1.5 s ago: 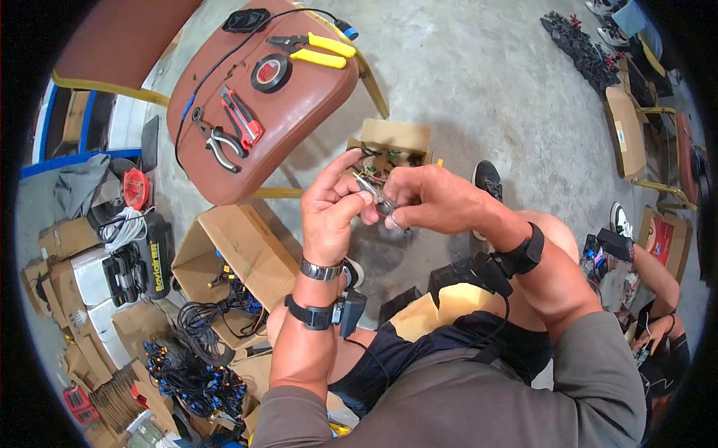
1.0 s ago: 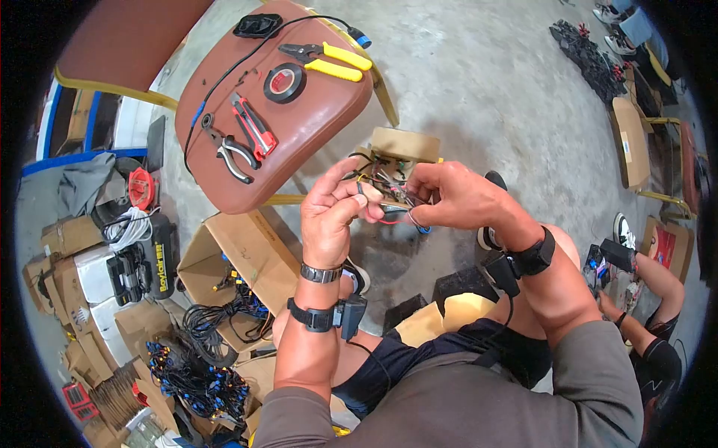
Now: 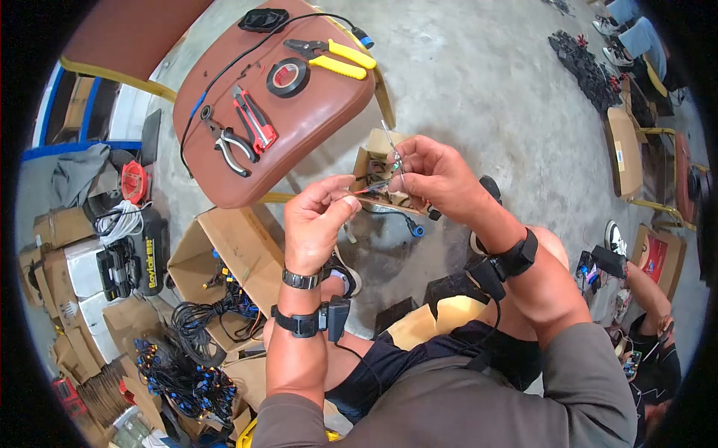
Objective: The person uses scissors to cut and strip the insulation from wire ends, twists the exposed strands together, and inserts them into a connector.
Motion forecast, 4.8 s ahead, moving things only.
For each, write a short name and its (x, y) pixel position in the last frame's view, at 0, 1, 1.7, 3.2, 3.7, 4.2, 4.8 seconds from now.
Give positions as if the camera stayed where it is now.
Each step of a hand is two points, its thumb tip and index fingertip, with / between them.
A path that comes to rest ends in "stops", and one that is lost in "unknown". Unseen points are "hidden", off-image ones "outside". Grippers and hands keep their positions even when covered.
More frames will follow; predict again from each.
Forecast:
small silver scissors: (398, 164) (391, 175) (383, 178) (385, 206) (384, 210) (389, 209) (390, 209)
left hand: (352, 199)/(351, 177) (376, 203)/(379, 203) (356, 193)/(365, 190) (364, 201)/(366, 201) (368, 208)/(369, 206) (373, 209)/(376, 203) (372, 206)/(376, 206)
right hand: (396, 183)/(392, 163) (387, 194)/(383, 176) (387, 202)/(383, 181) (399, 228)/(394, 198) (401, 228)/(394, 201) (404, 230)/(392, 195) (405, 229)/(409, 211)

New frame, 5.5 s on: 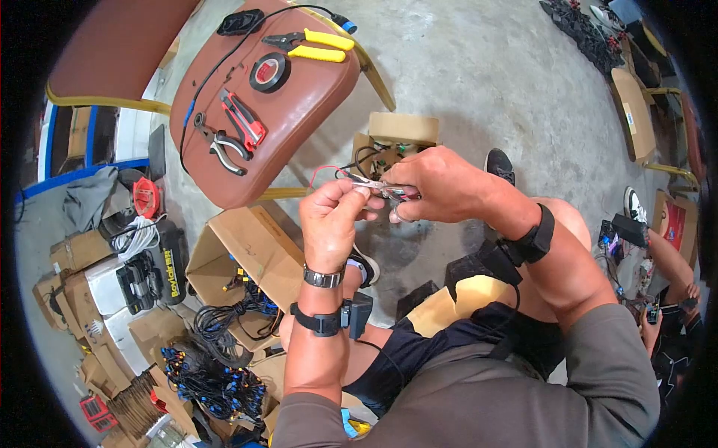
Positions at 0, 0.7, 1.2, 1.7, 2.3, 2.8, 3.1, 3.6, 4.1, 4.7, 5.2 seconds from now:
small silver scissors: (387, 188) (387, 193) (394, 173) (384, 186) (382, 187) (382, 188) (383, 190) (388, 193) stops
left hand: (360, 188)/(370, 188) (362, 192)/(371, 193) (351, 192)/(357, 192) (353, 187)/(361, 180) (356, 186)/(360, 178) (360, 185)/(364, 181) (361, 186)/(366, 181) (357, 187)/(358, 177) (365, 189)/(365, 178) stops
right hand: (404, 209)/(408, 191) (402, 212)/(409, 197) (404, 199)/(403, 179) (403, 211)/(395, 191) (396, 213)/(396, 192) (398, 214)/(397, 197) (395, 220)/(391, 200) (395, 219)/(412, 220) (397, 220)/(414, 220) (395, 223)/(415, 224) (397, 220)/(403, 215)

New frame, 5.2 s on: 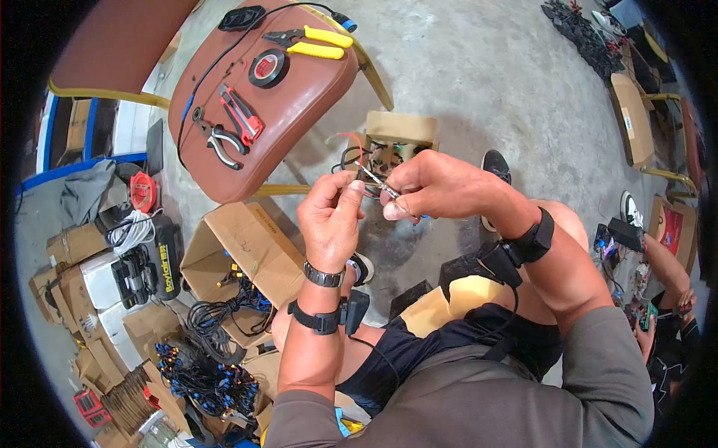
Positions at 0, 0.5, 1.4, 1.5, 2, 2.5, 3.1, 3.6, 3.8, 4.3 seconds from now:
small silver scissors: (386, 189) (394, 194) (395, 200) (397, 201) (408, 206) (424, 210) (424, 193) (379, 180) (362, 174) (356, 174)
black and red wire harness with connectors: (363, 180) (370, 185) (372, 190) (376, 189) (386, 192) (402, 195) (390, 188) (356, 167) (345, 162) (342, 159)
left hand: (358, 183)/(359, 179) (363, 190)/(367, 181) (361, 192)/(365, 183) (366, 194)/(369, 185) (375, 192)/(378, 185) (389, 201)/(395, 192) (377, 190)/(378, 185) (350, 169)/(348, 162) (342, 162)/(341, 155) (341, 157)/(343, 158)
right hand: (391, 216)/(397, 212) (396, 219)/(415, 220) (398, 224)/(418, 226) (399, 225)/(419, 226) (406, 233)/(430, 230) (422, 235)/(440, 236) (426, 216)/(442, 205) (391, 205)/(397, 182) (380, 199)/(384, 174) (372, 201)/(372, 179)

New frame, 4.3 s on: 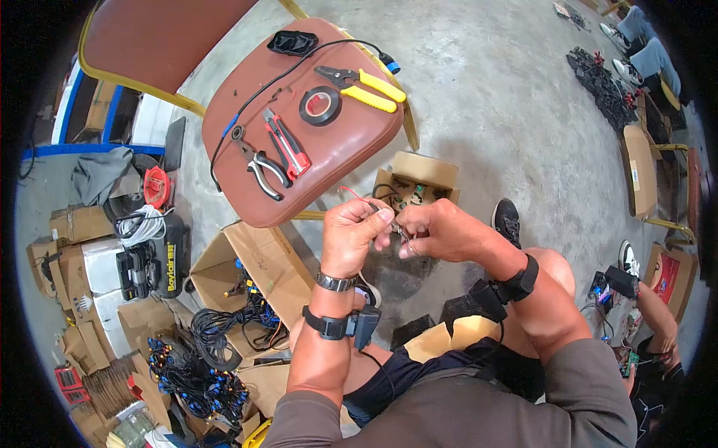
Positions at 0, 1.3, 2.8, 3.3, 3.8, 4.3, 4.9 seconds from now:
small silver scissors: (399, 230) (354, 175) (322, 149) stops
black and red wire harness with connectors: (387, 213) (358, 212) (374, 244) (372, 238) stops
left hand: (387, 211)/(388, 211) (342, 201)/(345, 190) (361, 243)/(365, 242) (363, 239)/(365, 234) (366, 238)/(369, 234) stops
right hand: (407, 252)/(408, 232) (372, 186)/(375, 177) (385, 248)/(384, 242) (387, 242)/(390, 236) (387, 238)/(390, 236) (388, 241)/(391, 250) (385, 240)/(391, 249)

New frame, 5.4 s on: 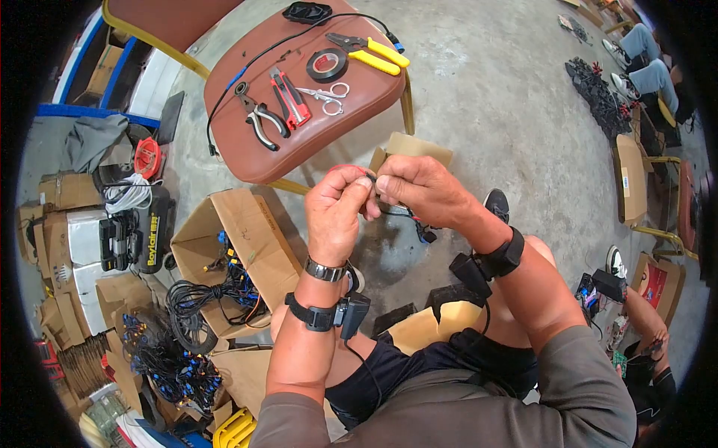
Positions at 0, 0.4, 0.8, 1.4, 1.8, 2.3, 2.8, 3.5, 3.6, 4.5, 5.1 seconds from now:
black and red wire harness with connectors: (372, 179) (375, 188) (368, 183) (374, 177) (380, 181) (383, 182) (380, 185) (379, 181) (379, 180) (386, 185) (386, 182)
right hand: (383, 184)/(385, 193) (385, 184)/(396, 204) (377, 184)/(381, 193) (386, 183)/(384, 180) (390, 183)/(391, 183) (394, 181)/(388, 187) (389, 180)/(386, 186) (387, 179)/(397, 190) (389, 179)/(399, 188) stops

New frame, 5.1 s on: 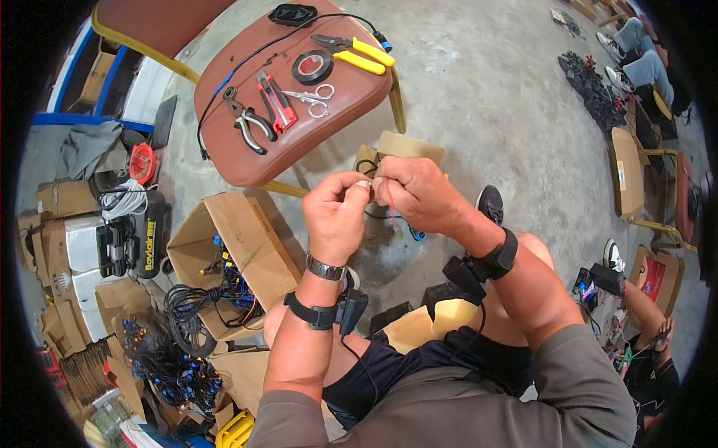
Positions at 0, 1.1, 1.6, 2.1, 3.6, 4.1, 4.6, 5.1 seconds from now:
black and red wire harness with connectors: (371, 184) (365, 182) (374, 198) (381, 187) (406, 139) (411, 147) (426, 148) (405, 152)
left hand: (362, 184)/(367, 181) (350, 180)/(359, 177) (368, 201)/(369, 210) (380, 190)/(387, 206) (387, 156)/(387, 154) (398, 180)/(399, 176) (410, 163)/(408, 143) (399, 162)/(396, 149)
right hand: (381, 183)/(389, 189) (379, 184)/(381, 191) (386, 199)/(395, 200) (389, 186)/(404, 189) (418, 110)/(419, 128) (431, 117)/(433, 135) (432, 131)/(432, 147) (419, 128)/(415, 139)

